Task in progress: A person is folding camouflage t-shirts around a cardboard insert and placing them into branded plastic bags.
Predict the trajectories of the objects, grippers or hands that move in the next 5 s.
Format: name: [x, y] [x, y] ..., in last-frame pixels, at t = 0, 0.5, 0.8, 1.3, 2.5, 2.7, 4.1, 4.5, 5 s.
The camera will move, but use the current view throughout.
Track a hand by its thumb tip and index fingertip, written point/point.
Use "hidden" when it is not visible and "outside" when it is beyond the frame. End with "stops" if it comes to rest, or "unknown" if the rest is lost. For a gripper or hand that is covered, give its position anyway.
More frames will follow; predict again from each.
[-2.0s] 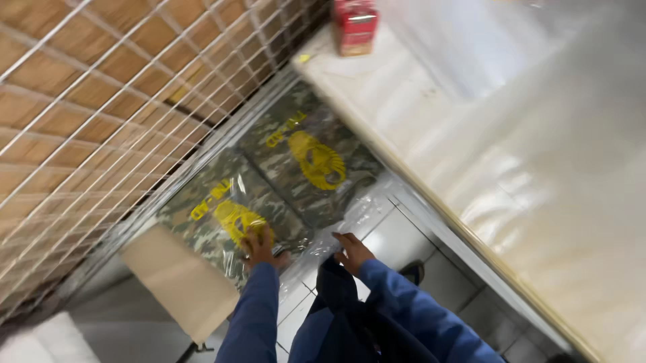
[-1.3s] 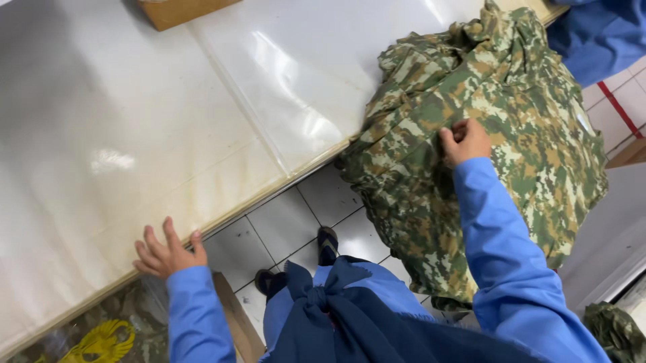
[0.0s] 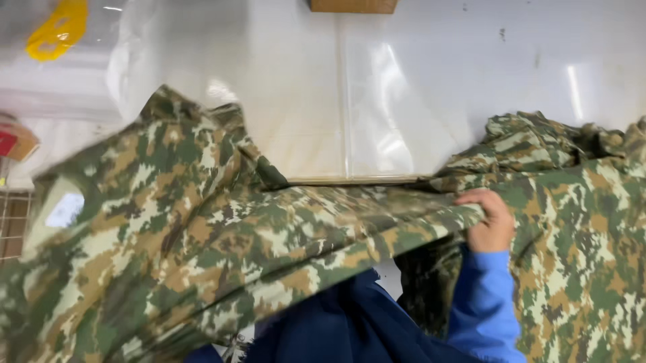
camouflage t-shirt: [202, 242] [303, 152] [292, 139] [296, 96] [291, 102] [290, 97] [252, 49] stops
left hand: [156, 276]/[132, 258] [202, 140]/[170, 112] [156, 176]/[133, 148] [224, 72]/[206, 52] [208, 127]/[188, 107] [208, 126]/[188, 107] outside outside unknown
right hand: [469, 211]/[464, 207] [417, 113]/[434, 88] [389, 176]/[404, 155] [400, 70]/[419, 54] [425, 166]/[437, 174] [435, 162]/[467, 155] outside outside outside

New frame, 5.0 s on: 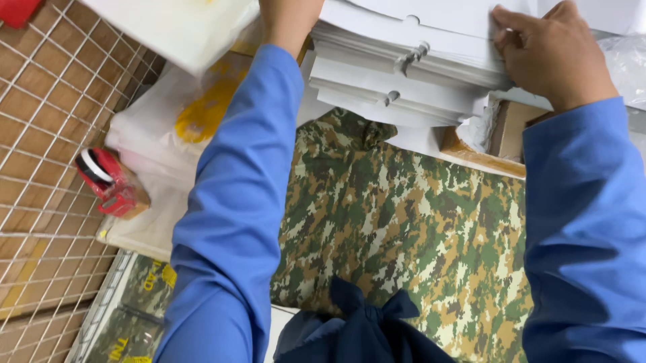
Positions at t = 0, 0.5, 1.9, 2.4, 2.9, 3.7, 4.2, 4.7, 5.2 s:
camouflage t-shirt: [404, 232] [404, 232] [404, 232] [430, 199] [423, 260] [433, 263] [429, 262] [408, 283] [399, 286]
white cardboard insert: [414, 12] [382, 104] [346, 237] [328, 241] [265, 202] stops
right hand: [503, 37]/[497, 15] [535, 167]/[490, 127] [399, 272]/[416, 261] [350, 132]/[362, 125] [341, 306]/[330, 294] [521, 302]/[523, 279] [332, 251]/[327, 239] [346, 278]/[329, 275] [336, 287]/[334, 283]

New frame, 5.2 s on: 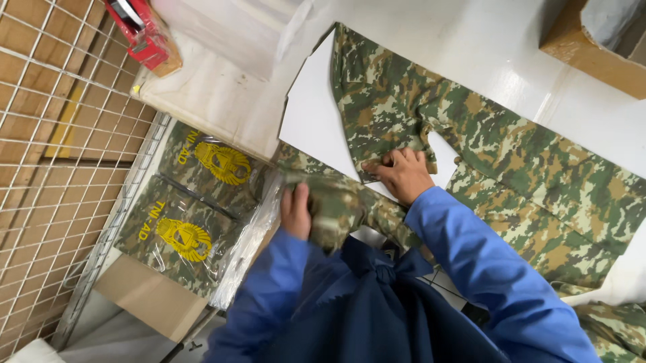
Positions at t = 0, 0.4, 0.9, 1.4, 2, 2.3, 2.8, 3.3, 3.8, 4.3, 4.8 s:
camouflage t-shirt: [469, 166] [466, 165] [452, 168] [453, 154] [458, 160] [452, 144] [460, 153] [453, 154] [450, 148] [443, 128] [416, 146]
small clear plastic clip: hidden hidden hidden hidden hidden hidden hidden hidden [502, 34] [313, 89] [320, 88]
left hand: [308, 182]/[291, 184] [379, 124]/[372, 90] [391, 192]/[396, 175] [395, 153]/[393, 150] [293, 138]/[283, 135] [313, 104]/[310, 87] [329, 117]/[316, 98] [328, 113]/[317, 113] [331, 114]/[318, 108] [333, 111]/[325, 99] [329, 104]/[321, 92]
right hand: [376, 178]/[374, 174] [462, 211]/[461, 193] [520, 287]/[508, 297] [550, 229]/[580, 218] [384, 142]/[389, 119] [327, 106]/[333, 101] [327, 90]/[337, 89] [613, 39]/[625, 31] [513, 32]/[507, 43] [323, 91]/[322, 91] [325, 87]/[325, 92]

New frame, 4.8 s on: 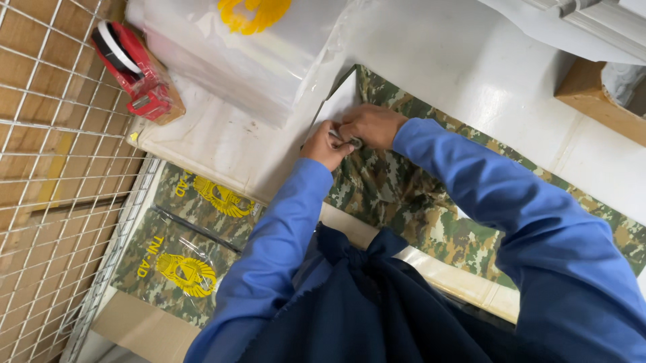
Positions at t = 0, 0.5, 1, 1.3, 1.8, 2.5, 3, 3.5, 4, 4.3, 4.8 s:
camouflage t-shirt: [439, 197] [475, 196] [491, 210] [458, 208] [421, 178] [423, 181] [482, 161] [450, 195] [491, 206] [521, 222] [521, 222]
white cardboard insert: [340, 99] [340, 99] [340, 99] [422, 104] [428, 87] [417, 93] [470, 66] hidden hidden hidden hidden
clear plastic bag with yellow logo: [247, 30] [247, 30] [247, 30] [247, 30] [247, 30] [247, 30] [247, 30] [247, 30] [247, 30] outside outside
left hand: [351, 151]/[341, 136] [367, 162]/[352, 129] [453, 237]/[469, 209] [450, 271]/[458, 252] [364, 131]/[385, 104] [388, 107]/[372, 87] [423, 102]/[395, 99] [459, 311]/[475, 279] [381, 199]/[387, 184] [270, 80]/[270, 73] outside
right hand: [348, 135]/[348, 142] [581, 224]/[598, 213] outside [477, 144]/[488, 129] [475, 115]/[491, 117] [475, 114]/[499, 101] [594, 107]/[633, 85] [534, 234]/[526, 227] [440, 196]/[458, 167] [470, 214]/[488, 183] [468, 211]/[485, 181]

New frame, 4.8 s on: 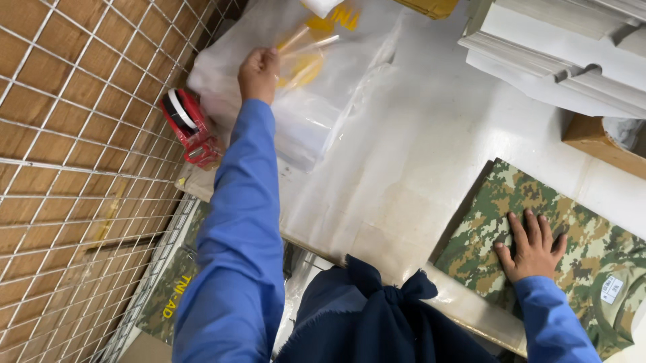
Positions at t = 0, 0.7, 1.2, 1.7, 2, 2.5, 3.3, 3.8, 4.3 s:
camouflage t-shirt: [550, 257] [550, 257] [550, 257] [550, 257] [556, 258] [488, 267] [510, 251] [510, 249] [506, 234]
clear plastic bag with yellow logo: [301, 63] [375, 121] [373, 126] [379, 121] [393, 129] [400, 136] [405, 136] [406, 137] [399, 149]
left hand: [277, 48]/[279, 56] [411, 200]/[400, 179] [392, 177]/[385, 181] [354, 133]/[354, 136] [403, 208]/[413, 193] [421, 201]/[432, 190] [382, 219]/[369, 210] [391, 225]/[382, 224] [407, 245]/[401, 247]
right hand: [499, 249]/[512, 220] [410, 196]/[410, 197] [391, 193]/[394, 199] [402, 194]/[400, 200] [520, 193]/[540, 174] [470, 209]/[470, 210] [429, 249]/[426, 229] [420, 258]/[415, 236] [432, 229]/[427, 221]

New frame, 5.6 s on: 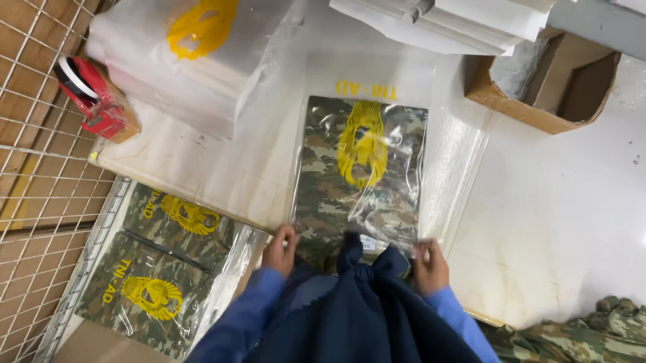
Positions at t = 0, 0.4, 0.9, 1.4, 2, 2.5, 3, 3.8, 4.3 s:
camouflage t-shirt: [358, 182] [360, 168] [343, 201] [187, 235] [184, 212] stops
clear plastic bag with yellow logo: [363, 149] [360, 176] [342, 208] [183, 238] [188, 214] stops
left hand: [299, 241]/[294, 245] [300, 282]/[296, 280] [311, 273]/[292, 259] [192, 283]/[183, 291] [237, 227]/[218, 207] [316, 253]/[309, 220] [369, 284]/[370, 268] outside outside
right hand: [415, 252]/[421, 253] [418, 286]/[422, 279] [402, 288]/[399, 233] [230, 227]/[222, 216] [312, 274]/[313, 263] outside outside [459, 356]/[454, 357] outside

